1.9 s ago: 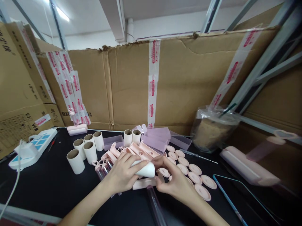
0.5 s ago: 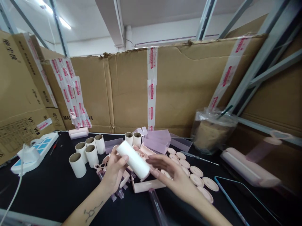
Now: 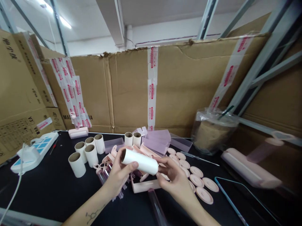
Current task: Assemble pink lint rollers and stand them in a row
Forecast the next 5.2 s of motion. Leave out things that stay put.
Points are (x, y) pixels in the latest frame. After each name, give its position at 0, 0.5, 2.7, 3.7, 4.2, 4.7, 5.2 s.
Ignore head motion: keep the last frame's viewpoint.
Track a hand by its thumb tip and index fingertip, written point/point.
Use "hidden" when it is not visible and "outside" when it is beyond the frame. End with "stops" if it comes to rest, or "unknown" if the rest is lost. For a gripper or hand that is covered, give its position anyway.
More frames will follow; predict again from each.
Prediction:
white paper roll: (140, 162) (95, 143) (77, 164) stops
pink roller frame: (147, 185) (147, 185) (156, 170) (156, 192) (158, 193) (161, 193) (161, 193)
translucent purple handle: (157, 208) (157, 208) (169, 201) (136, 187) (139, 188) (140, 189) (140, 190)
clear-handled screwdriver: (197, 158) (197, 158) (197, 158) (191, 165) (186, 171) (188, 176) (185, 176)
pink round end cap: (158, 168) (183, 155) (181, 156) stops
left hand: (136, 161)/(131, 149) (97, 144)/(84, 131) (163, 183)/(169, 189) (154, 196)/(152, 191) (155, 197)/(152, 192) (157, 198)/(153, 194) (158, 201)/(152, 196)
right hand: (156, 172)/(154, 160) (185, 156)/(186, 157) (165, 207)/(179, 221) unknown

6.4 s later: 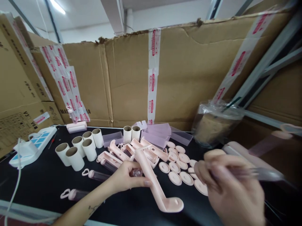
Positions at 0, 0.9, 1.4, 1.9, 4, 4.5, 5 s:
pink roller frame: (153, 181) (148, 157) (145, 157) (164, 162) stops
translucent purple handle: (135, 173) (159, 219) (156, 225) (82, 193) (99, 180) hidden hidden
clear-handled screwdriver: (245, 173) (148, 147) (145, 156) (127, 207) (204, 154) stops
pink roller frame with heart handle: (77, 127) (77, 127) (77, 127) (77, 127) (77, 127) (77, 127) (79, 119)
left hand: (153, 185)/(152, 180) outside/(168, 223) outside (92, 195)/(86, 184) (101, 186)/(104, 168) unknown
right hand: (203, 164)/(206, 166) (148, 149)/(147, 147) (141, 159)/(141, 154) (132, 202)/(125, 196) (182, 130)/(179, 129) (73, 113)/(75, 110) (75, 106)/(76, 103)

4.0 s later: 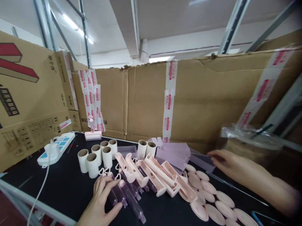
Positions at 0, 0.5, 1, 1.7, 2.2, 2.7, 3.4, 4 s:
pink roller frame with heart handle: (93, 135) (93, 135) (98, 128) (146, 164) (161, 201) (150, 187) (151, 184) (159, 183)
white paper roll: hidden hidden hidden (148, 158) (175, 196) (161, 178) (160, 175) (164, 170)
translucent purple roller cover: hidden hidden hidden (148, 150) (194, 199) (201, 177) (207, 156) (208, 155)
right hand: (204, 153)/(201, 152) (94, 123)/(96, 120) (98, 117)/(99, 114) (190, 217)/(171, 197) (186, 191)/(177, 158) unknown

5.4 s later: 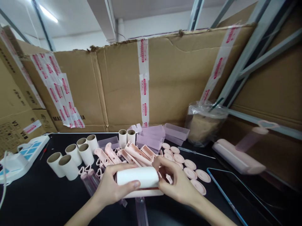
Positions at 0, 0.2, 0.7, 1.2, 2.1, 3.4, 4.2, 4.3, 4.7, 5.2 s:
pink roller frame with heart handle: (142, 193) (143, 193) (144, 195) (144, 196) (148, 138) (159, 142) (77, 173) (89, 175) (104, 163) (103, 167)
white paper roll: (137, 178) (139, 178) (140, 177) (139, 174) (85, 145) (146, 194) (146, 194) (145, 192) (145, 190) (144, 187)
pink round end cap: hidden hidden hidden hidden (91, 127) (166, 198) hidden hidden hidden hidden
left hand: (138, 182)/(137, 169) (139, 183)/(137, 169) (140, 180)/(138, 169) (139, 178)/(135, 165) (79, 152)/(84, 143) (119, 148)/(135, 153) (78, 180)/(74, 168) (81, 181)/(80, 173) (97, 167)/(98, 161) (94, 169)/(98, 156)
right hand: (162, 182)/(158, 175) (163, 182)/(160, 175) (164, 181)/(160, 174) (161, 181)/(163, 175) (173, 139)/(173, 145) (174, 149)/(175, 152) (150, 185)/(145, 182) (147, 192)/(144, 189) (153, 201)/(143, 189) (152, 193)/(139, 182)

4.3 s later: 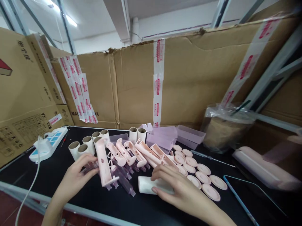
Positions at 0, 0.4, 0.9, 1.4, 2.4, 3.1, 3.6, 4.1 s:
pink roller frame with heart handle: (104, 163) (116, 155) (116, 159) (115, 156) stops
white paper roll: (154, 186) (154, 185) (153, 182) (149, 164) (143, 171) (145, 171) (138, 163) (141, 160)
pink round end cap: hidden hidden hidden (156, 165) (159, 176) (162, 177) hidden hidden
left hand: (97, 168)/(96, 161) (109, 159)/(110, 154) (107, 160)/(110, 149) (157, 175)/(154, 157) (149, 176)/(156, 164) (148, 173)/(156, 165) (143, 170)/(137, 151) (133, 151)/(129, 143)
right hand: (156, 186)/(153, 183) (161, 195)/(152, 183) (161, 189)/(149, 176) (165, 179)/(166, 153) (164, 181)/(162, 172) (165, 184)/(159, 170) unknown

